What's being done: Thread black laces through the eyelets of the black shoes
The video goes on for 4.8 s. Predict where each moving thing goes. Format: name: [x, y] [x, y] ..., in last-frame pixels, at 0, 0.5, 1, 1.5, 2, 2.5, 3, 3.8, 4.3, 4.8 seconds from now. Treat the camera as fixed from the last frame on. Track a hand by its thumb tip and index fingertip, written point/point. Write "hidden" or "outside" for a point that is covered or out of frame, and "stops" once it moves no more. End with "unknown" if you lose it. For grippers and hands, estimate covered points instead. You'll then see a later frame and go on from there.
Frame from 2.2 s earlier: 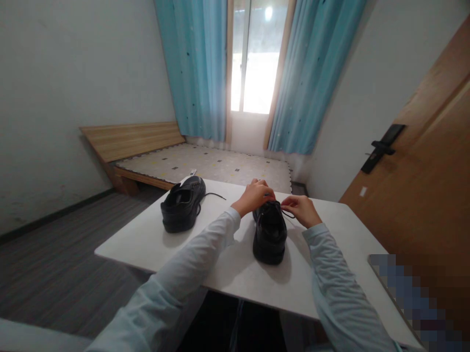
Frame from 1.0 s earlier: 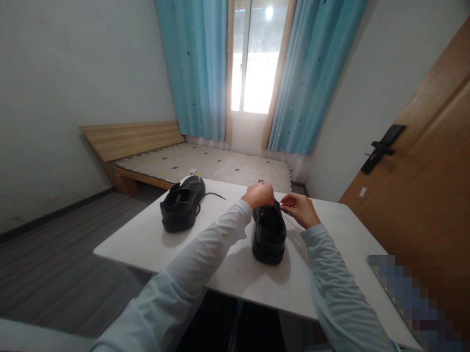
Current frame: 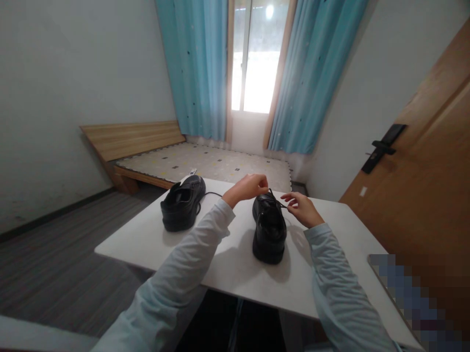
black shoelace: [276, 200] [273, 193] [275, 194] [267, 190] [257, 193] [254, 198] [265, 202] stops
left hand: [266, 190]/[266, 191] [265, 170]/[262, 174] [272, 172]/[269, 177] [256, 160]/[254, 166] [236, 162]/[233, 166] [244, 182]/[244, 182] [257, 201]/[258, 200] [259, 205]/[261, 205] [261, 205]/[262, 204] [262, 199]/[262, 199]
right hand: [289, 207]/[281, 199] [279, 202]/[279, 200] [279, 202]/[278, 201] [282, 203]/[287, 203] [283, 204]/[285, 202] [272, 201]/[271, 204] [271, 201]/[268, 207] [270, 203]/[266, 207] [269, 206]/[266, 207] [272, 202]/[272, 204]

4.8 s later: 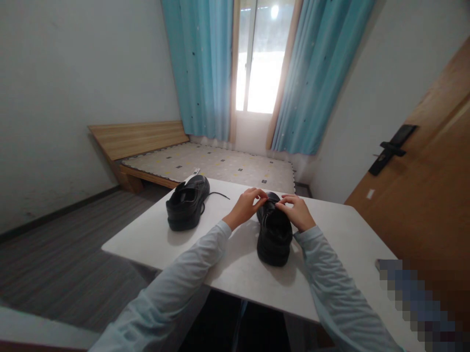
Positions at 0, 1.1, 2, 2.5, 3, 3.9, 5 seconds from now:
black shoelace: [272, 202] [287, 196] [282, 203] [281, 205] [280, 206] stops
left hand: [267, 200]/[267, 200] [269, 216]/[270, 196] [270, 215]/[272, 198] [275, 215]/[277, 210] [278, 216]/[281, 212] [278, 212]/[278, 210] [276, 206]/[274, 209]
right hand: [277, 204]/[277, 206] [318, 181]/[318, 185] [290, 199]/[293, 199] [282, 208]/[286, 210] [279, 209]/[283, 206] [278, 212]/[281, 202] [280, 213]/[281, 202]

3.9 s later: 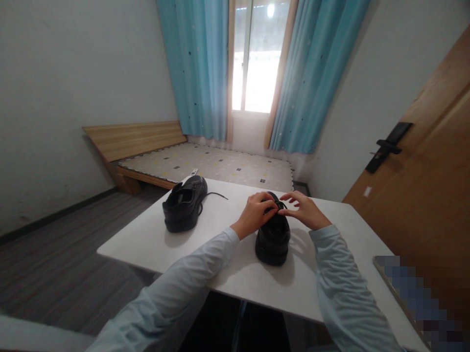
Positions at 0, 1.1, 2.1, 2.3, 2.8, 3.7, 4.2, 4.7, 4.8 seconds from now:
left hand: [277, 211]/[277, 209] [276, 205]/[273, 208] [261, 195]/[260, 196] [266, 199]/[263, 200] [264, 198]/[262, 200] [262, 200]/[261, 200] [269, 201]/[269, 199] stops
right hand: [278, 211]/[280, 201] [279, 212]/[280, 201] [280, 199]/[281, 202] [277, 199]/[280, 202] [280, 198]/[284, 202] [280, 203]/[283, 205] [281, 200]/[282, 203] [273, 201]/[280, 206] [274, 200]/[281, 206]

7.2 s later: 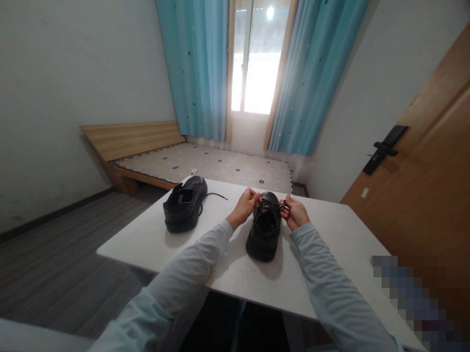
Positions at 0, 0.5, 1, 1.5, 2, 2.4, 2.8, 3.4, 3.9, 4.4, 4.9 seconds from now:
left hand: [260, 194]/[258, 197] [259, 196]/[256, 199] [268, 208]/[265, 208] [265, 204]/[263, 205] [256, 203]/[257, 203] [255, 204]/[257, 207] [269, 205]/[264, 203] [265, 195]/[262, 201] [260, 192]/[257, 198] [258, 195]/[254, 200] [255, 198]/[251, 203]
right hand: [286, 189]/[287, 201] [283, 191]/[286, 202] [270, 202]/[276, 205] [271, 205]/[277, 209] [280, 213]/[284, 210] [280, 218]/[281, 215] [274, 202]/[279, 211] [279, 195]/[281, 203] [280, 196]/[285, 204] [277, 201]/[283, 209] [276, 206]/[283, 212]

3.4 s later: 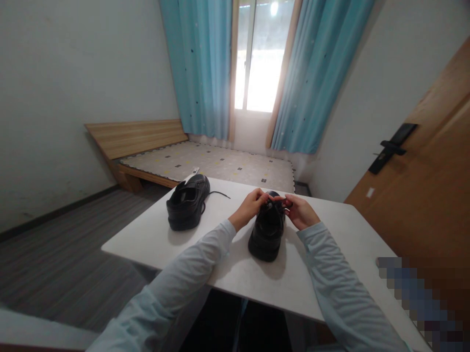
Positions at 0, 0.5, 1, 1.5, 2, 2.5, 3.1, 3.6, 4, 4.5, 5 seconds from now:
black shoelace: [274, 204] [271, 205] [270, 206] [270, 206] [270, 206] [274, 205] [278, 205] [284, 207] [286, 207] [284, 204] [272, 199]
left hand: [269, 194]/[266, 200] [263, 191]/[261, 196] [261, 193]/[257, 198] [258, 196]/[254, 201] [261, 200]/[257, 204] [271, 209]/[270, 204] [270, 217]/[271, 219] [276, 213]/[271, 215] [279, 214]/[274, 217] [279, 216]/[276, 219] [277, 195]/[277, 195]
right hand: [283, 194]/[285, 201] [284, 194]/[289, 203] [281, 200]/[288, 207] [280, 205]/[287, 211] [279, 205]/[290, 211] [280, 202]/[285, 193] [281, 198]/[276, 198] [284, 194]/[276, 198] [284, 194]/[277, 198] [287, 198]/[277, 196] [268, 220]/[270, 195]

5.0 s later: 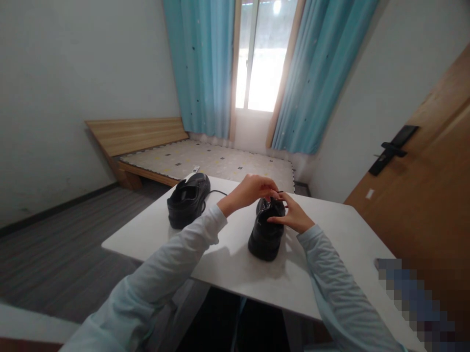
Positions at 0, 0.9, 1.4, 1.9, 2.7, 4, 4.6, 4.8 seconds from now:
black shoelace: [272, 198] [286, 209] [284, 213] [281, 203] [259, 195] [264, 197] [267, 202] [269, 202]
black shoe: [267, 228] [267, 235] [268, 237] [267, 232] [267, 229] stops
left hand: [277, 195]/[277, 195] [300, 195]/[297, 201] [301, 197]/[296, 205] [295, 188]/[290, 196] [253, 169]/[252, 173] [261, 174]/[251, 167] [273, 196]/[269, 186] [271, 196]/[269, 194]
right hand: [267, 220]/[270, 195] [266, 212]/[267, 202] [270, 210]/[267, 196] [264, 211]/[266, 195] [267, 207]/[268, 206] [269, 203]/[265, 205] [269, 202]/[270, 204] [273, 200]/[274, 200]

